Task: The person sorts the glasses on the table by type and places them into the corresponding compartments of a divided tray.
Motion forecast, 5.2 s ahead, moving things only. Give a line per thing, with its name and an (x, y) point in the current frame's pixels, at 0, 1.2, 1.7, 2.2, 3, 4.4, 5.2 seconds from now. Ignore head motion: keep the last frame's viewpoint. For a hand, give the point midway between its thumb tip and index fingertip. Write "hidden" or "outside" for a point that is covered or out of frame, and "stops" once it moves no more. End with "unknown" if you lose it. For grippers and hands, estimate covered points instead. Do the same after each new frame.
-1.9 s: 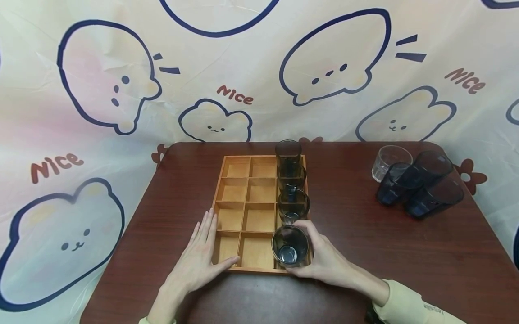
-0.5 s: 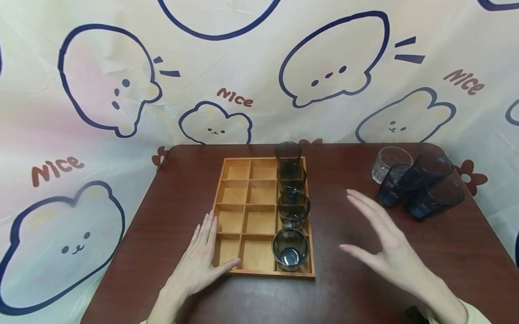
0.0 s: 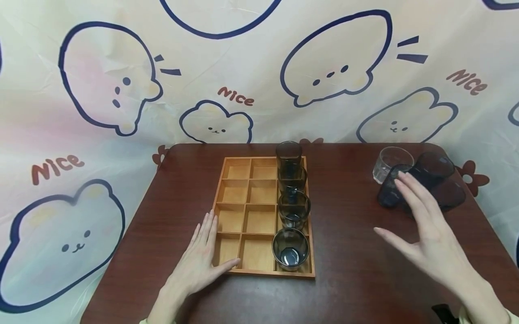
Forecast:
tall dark blue glass: (444, 196) (444, 196) (435, 199) (440, 202) (407, 187) (290, 139) (262, 150)
right hand: (384, 205) (448, 190) (436, 193) (441, 193) (408, 178) (286, 127) (256, 146)

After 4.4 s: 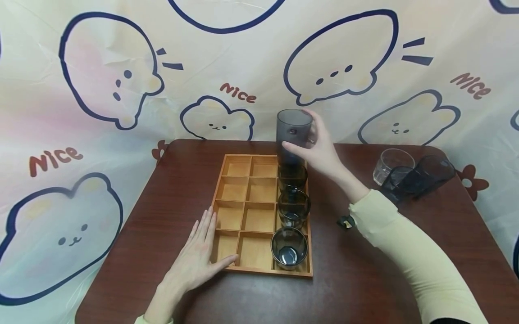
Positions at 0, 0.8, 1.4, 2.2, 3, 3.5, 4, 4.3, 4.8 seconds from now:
tall dark blue glass: (294, 137) (264, 148) (262, 150) (263, 156) stops
right hand: (288, 126) (258, 144) (257, 149) (259, 154) (260, 149) (295, 143) (360, 163) (399, 177) (415, 187)

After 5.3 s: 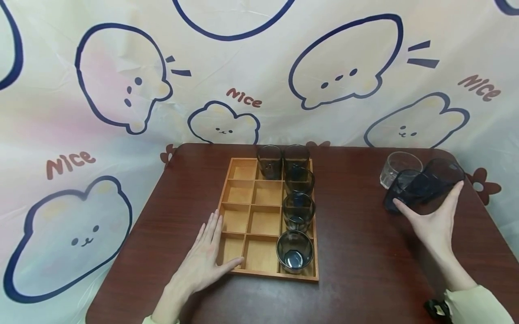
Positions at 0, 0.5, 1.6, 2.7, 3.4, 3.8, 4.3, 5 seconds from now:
tall dark blue glass: (405, 191) (408, 191) (401, 189) (342, 161) (289, 159) (269, 167) (263, 173) (260, 181)
right hand: (426, 190) (411, 192) (396, 183) (334, 151) (280, 149) (260, 162) (255, 171) (254, 181)

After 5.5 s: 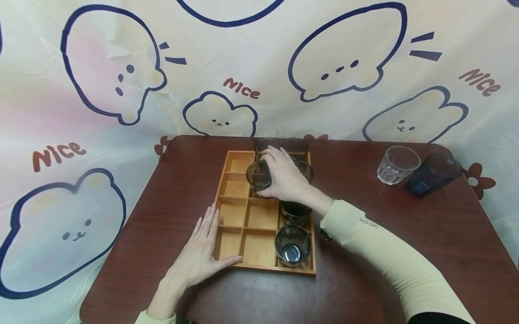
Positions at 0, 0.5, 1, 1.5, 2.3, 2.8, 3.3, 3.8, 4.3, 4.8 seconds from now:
right hand: (254, 176) (255, 175) (252, 174) (272, 163) (399, 140) (443, 145) (438, 156) (436, 162) (438, 163) (430, 167)

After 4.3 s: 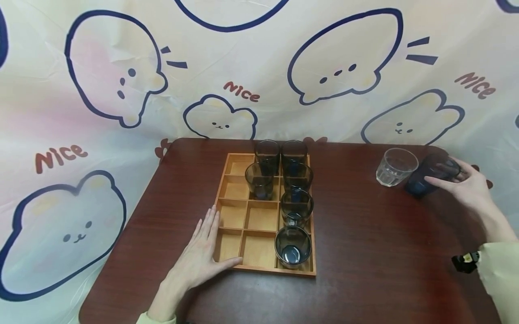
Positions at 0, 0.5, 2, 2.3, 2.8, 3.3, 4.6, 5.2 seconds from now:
tall dark blue glass: (432, 175) (432, 175) (347, 175) (307, 174) (265, 186) (255, 204) (258, 209) (261, 209)
right hand: (436, 164) (427, 168) (348, 147) (306, 146) (262, 163) (247, 204) (249, 209) (251, 207)

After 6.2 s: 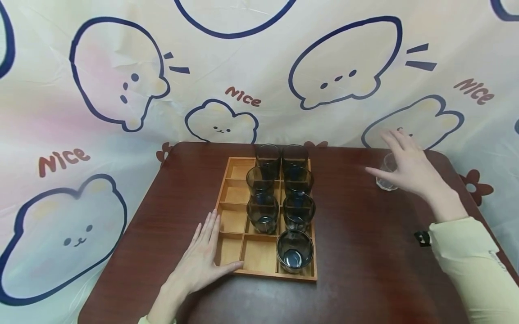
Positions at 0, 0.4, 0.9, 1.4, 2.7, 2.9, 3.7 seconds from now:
clear faceted glass: (391, 173) (391, 173) (395, 171) (396, 171) (312, 141) (289, 144) (241, 141)
right hand: (368, 152) (386, 157) (390, 162) (393, 165) (313, 126) (289, 127) (237, 126)

